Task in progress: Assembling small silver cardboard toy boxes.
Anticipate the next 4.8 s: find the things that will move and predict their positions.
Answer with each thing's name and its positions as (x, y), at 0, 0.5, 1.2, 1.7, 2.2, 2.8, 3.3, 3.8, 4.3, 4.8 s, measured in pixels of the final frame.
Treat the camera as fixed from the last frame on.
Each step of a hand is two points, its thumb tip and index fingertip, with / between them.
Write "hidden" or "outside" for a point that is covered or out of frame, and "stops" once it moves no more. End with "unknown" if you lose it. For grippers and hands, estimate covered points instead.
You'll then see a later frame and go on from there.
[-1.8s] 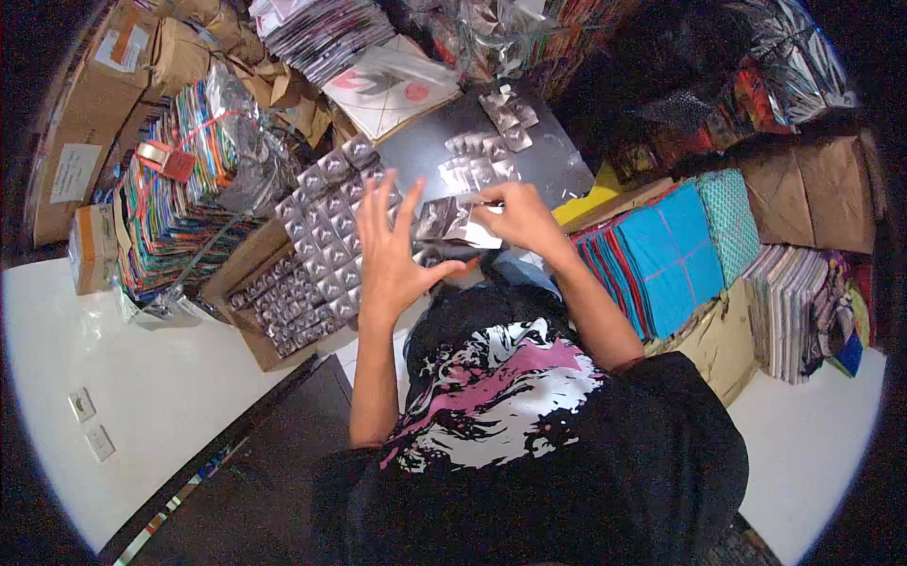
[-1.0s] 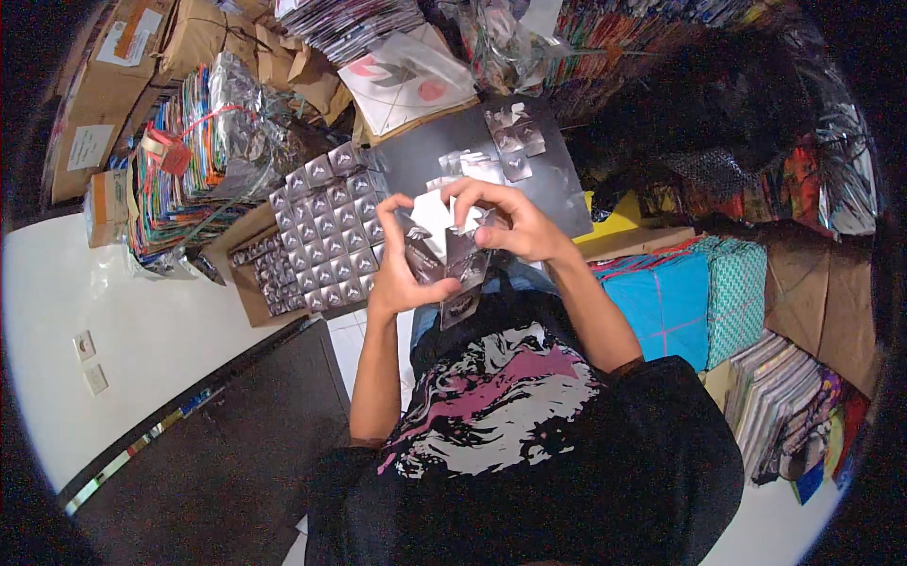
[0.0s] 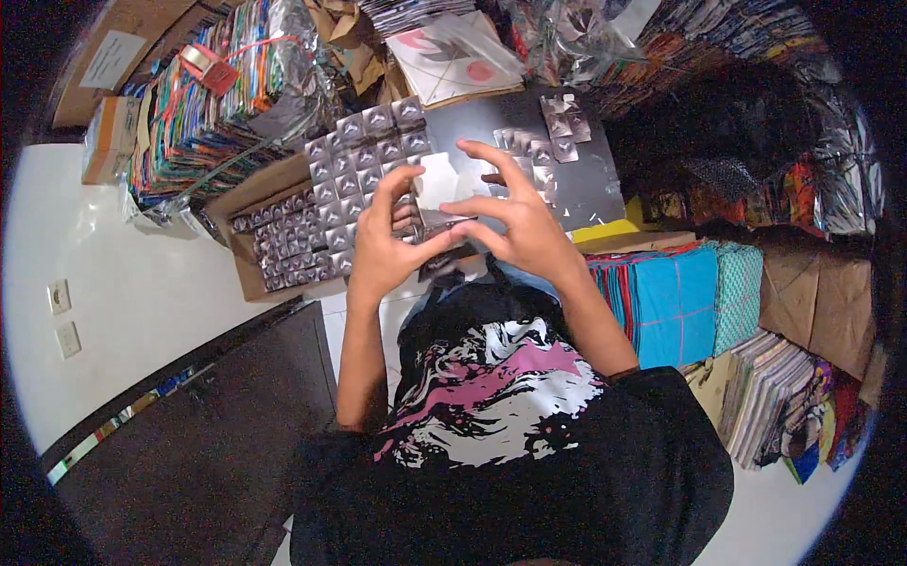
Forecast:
silver cardboard toy box: (441, 202) (400, 221) (416, 239) (473, 218) (530, 201) (549, 175) (502, 185) (455, 259) (425, 290) (413, 296)
left hand: (460, 235)/(418, 167) (391, 241)/(385, 231) (425, 266)/(399, 229) (473, 246)/(455, 205) (540, 220)/(524, 181) (549, 191)/(541, 184) (514, 210)/(483, 175) (463, 304)/(444, 224) (424, 329)/(433, 266) (414, 336)/(426, 267)
right hand: (462, 226)/(452, 211) (414, 245)/(420, 234) (436, 254)/(427, 232) (496, 235)/(493, 216) (554, 206)/(547, 187) (562, 187)/(558, 183) (517, 203)/(521, 190) (489, 237)/(473, 231) (442, 295)/(462, 287) (429, 282)/(442, 283)

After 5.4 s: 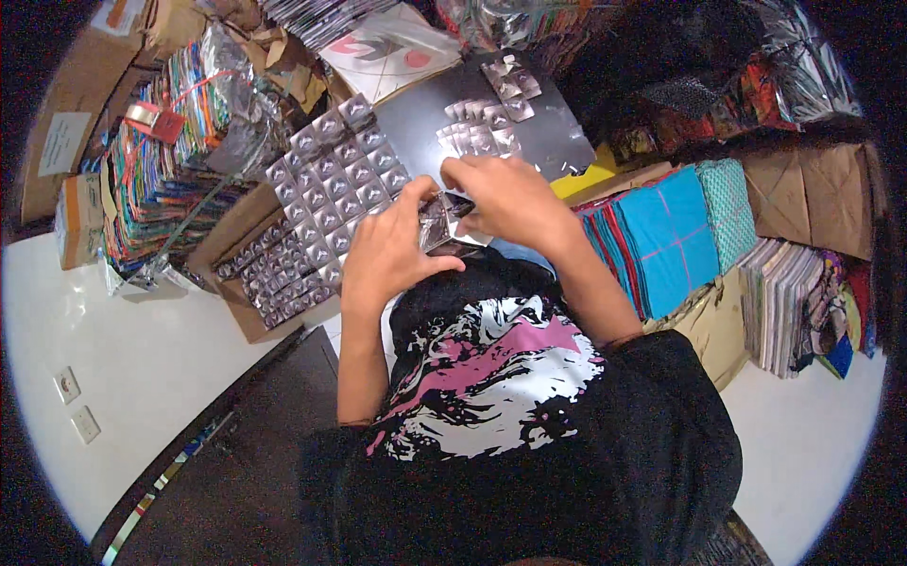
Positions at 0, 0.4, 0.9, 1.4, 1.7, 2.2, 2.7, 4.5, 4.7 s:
silver cardboard toy box: (446, 224) (494, 169) (522, 151) (469, 155) (420, 187) (378, 230) (385, 236) (504, 147) (489, 150)
left hand: (461, 261)/(429, 182) (510, 203)/(480, 132) (536, 189)/(500, 129) (476, 172)/(455, 130) (436, 209)/(403, 176) (402, 264)/(371, 237) (405, 258)/(371, 210) (538, 189)/(478, 112) (517, 193)/(465, 122)
right hand: (469, 218)/(460, 179) (511, 162)/(500, 131) (532, 114)/(522, 107) (492, 172)/(487, 156) (449, 191)/(440, 168) (407, 248)/(405, 232) (393, 245)/(402, 223) (525, 145)/(522, 142) (516, 155)/(513, 151)

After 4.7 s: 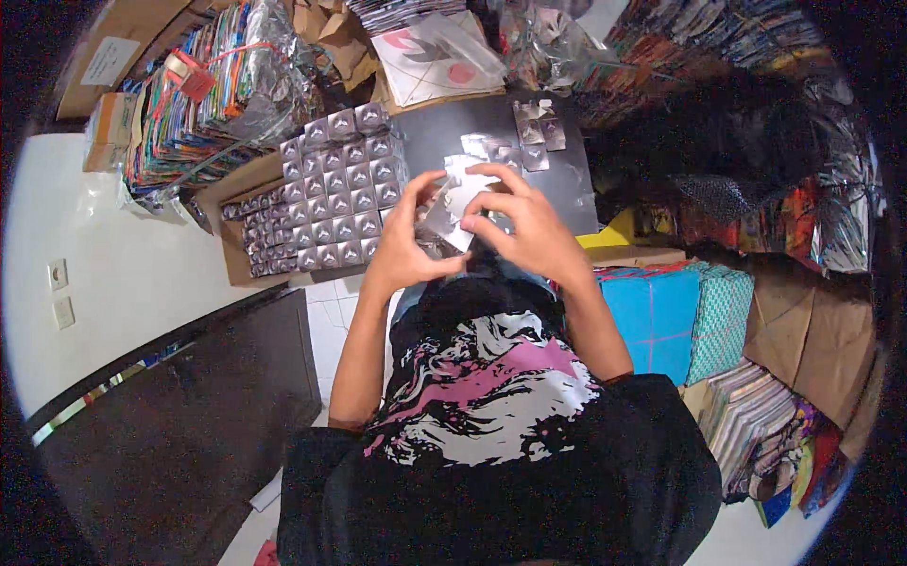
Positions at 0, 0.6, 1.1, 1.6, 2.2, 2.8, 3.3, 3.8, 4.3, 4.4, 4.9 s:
silver cardboard toy box: (449, 212) (353, 249) (326, 256) (327, 253) (400, 236) (468, 234) (424, 238) (342, 246) (321, 246) (321, 253) (336, 257)
left hand: (466, 259)/(439, 175) (377, 275)/(349, 208) (338, 273)/(316, 228) (331, 275)/(322, 239) (395, 259)/(395, 217) (472, 257)/(463, 205) (441, 265)/(417, 203) (314, 219)/(335, 204) (294, 228)/(318, 213) (288, 236)/(307, 216) (298, 242)/(314, 218)
right hand: (467, 227)/(471, 220) (353, 247)/(362, 226) (325, 255)/(345, 243) (342, 249)/(353, 245) (422, 226)/(423, 220) (493, 203)/(492, 181) (463, 230)/(455, 219) (393, 216)/(382, 201) (330, 279)/(324, 262) (330, 282)/(322, 268) (354, 285)/(336, 263)

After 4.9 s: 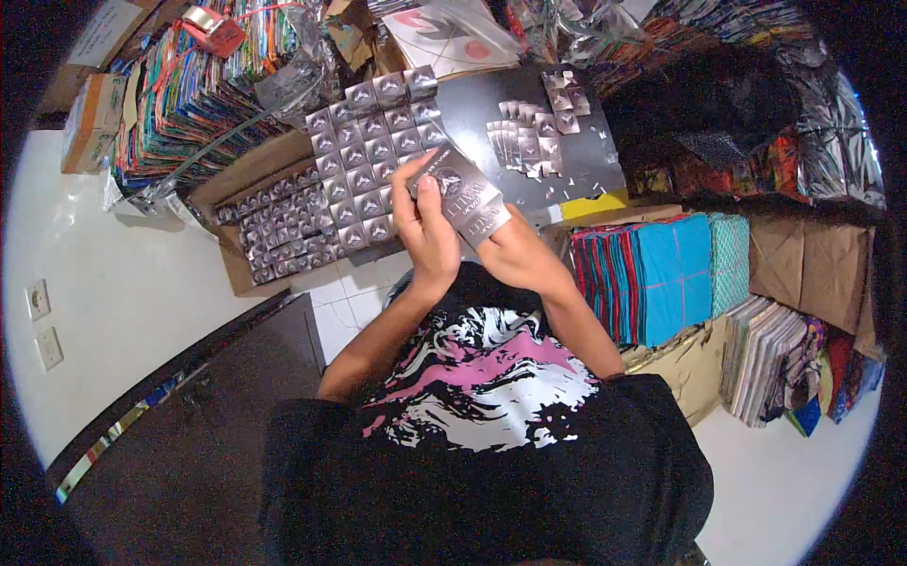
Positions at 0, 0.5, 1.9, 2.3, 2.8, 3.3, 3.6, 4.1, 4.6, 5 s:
silver cardboard toy box: (459, 195) (531, 148) (567, 154) (500, 195) (447, 217) (465, 209) (519, 191) (553, 157) (559, 164) (568, 155)
left hand: (419, 177)/(428, 154) (521, 118)/(512, 110) (587, 182)/(557, 117) (523, 225)/(505, 154) (468, 244)/(445, 174) (428, 176)/(471, 183) (520, 197)/(497, 143) (541, 151)/(520, 126) (582, 172)/(547, 143) (570, 170)/(538, 138)
right hand: (475, 228)/(451, 205) (544, 185)/(527, 175) (592, 158)/(586, 133) (525, 181)/(495, 154) (459, 202)/(446, 184) (473, 235)/(462, 165) (523, 181)/(509, 152) (576, 162)/(574, 137) (578, 179)/(570, 179) (594, 164)/(589, 141)

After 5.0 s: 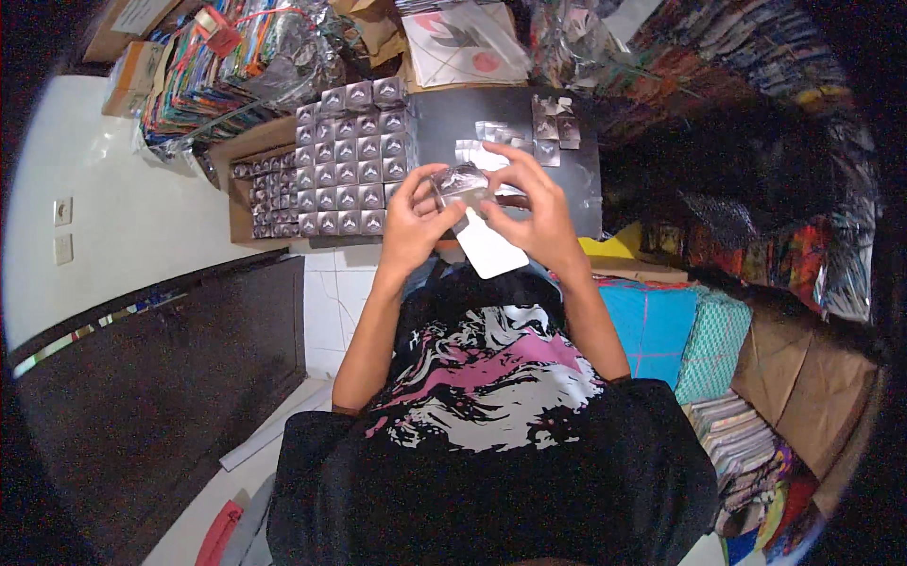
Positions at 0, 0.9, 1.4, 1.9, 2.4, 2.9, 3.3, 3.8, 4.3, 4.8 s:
silver cardboard toy box: (462, 191) (312, 196) (290, 207) (275, 210) (273, 193) (298, 221) (304, 226) (292, 229) (310, 210) (384, 191)
left hand: (464, 207)/(446, 168) (334, 195)/(312, 169) (304, 220)/(264, 180) (291, 199)/(287, 172) (292, 194)/(275, 164) (285, 211)/(301, 183) (297, 211)/(313, 190) (311, 253)/(304, 195) (337, 224)/(324, 181) (383, 219)/(396, 160)
right hand: (487, 205)/(484, 179) (340, 242)/(343, 231) (336, 227)/(342, 220) (296, 270)/(293, 230) (298, 242)/(313, 241) (308, 218)/(322, 200) (318, 225)/(318, 213) (308, 233)/(315, 222) (337, 225)/(344, 196) (417, 197)/(425, 142)

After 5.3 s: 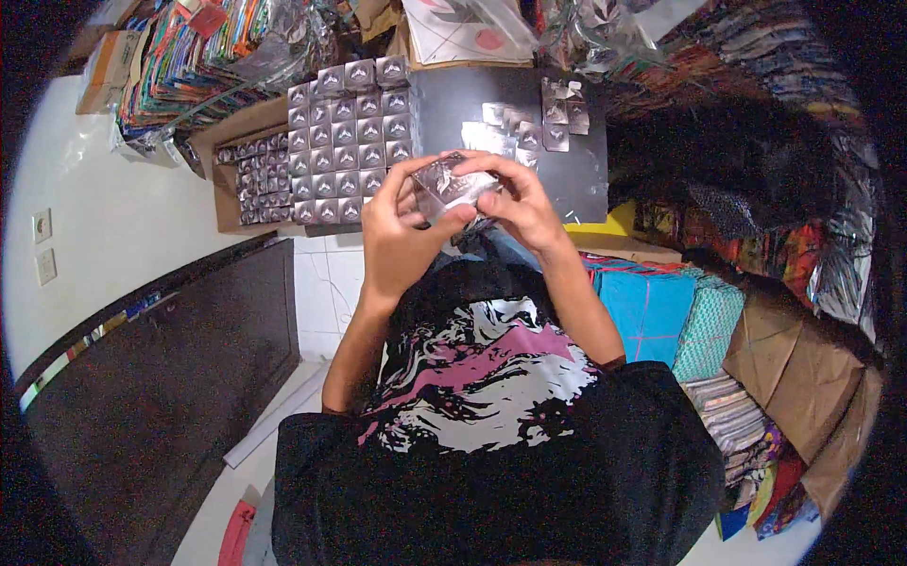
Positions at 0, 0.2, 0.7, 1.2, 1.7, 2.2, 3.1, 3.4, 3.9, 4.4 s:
silver cardboard toy box: (453, 191) (434, 191) (352, 172) (305, 151) (312, 86) (322, 86) (307, 83) stops
flat silver cardboard box blank: (525, 167) (525, 167) (525, 167) (525, 167) (525, 167) (525, 167) (521, 167) (470, 149) (497, 163) (392, 184)
left hand: (467, 201)/(435, 161) (437, 195)/(418, 158) (358, 177)/(347, 145) (318, 173)/(298, 127) (319, 100)/(307, 75) (331, 102)/(313, 72) (407, 212)/(384, 178) (441, 188)/(421, 151) (490, 214)/(452, 126) (396, 176)/(394, 167)
right hand: (477, 200)/(455, 177) (447, 201)/(435, 179) (367, 170)/(359, 160) (339, 148)/(350, 128) (441, 194)/(442, 182) (433, 198)/(435, 185) (488, 178)/(536, 161) (464, 203)/(477, 143) (492, 187)/(494, 158) (428, 182)/(442, 148)

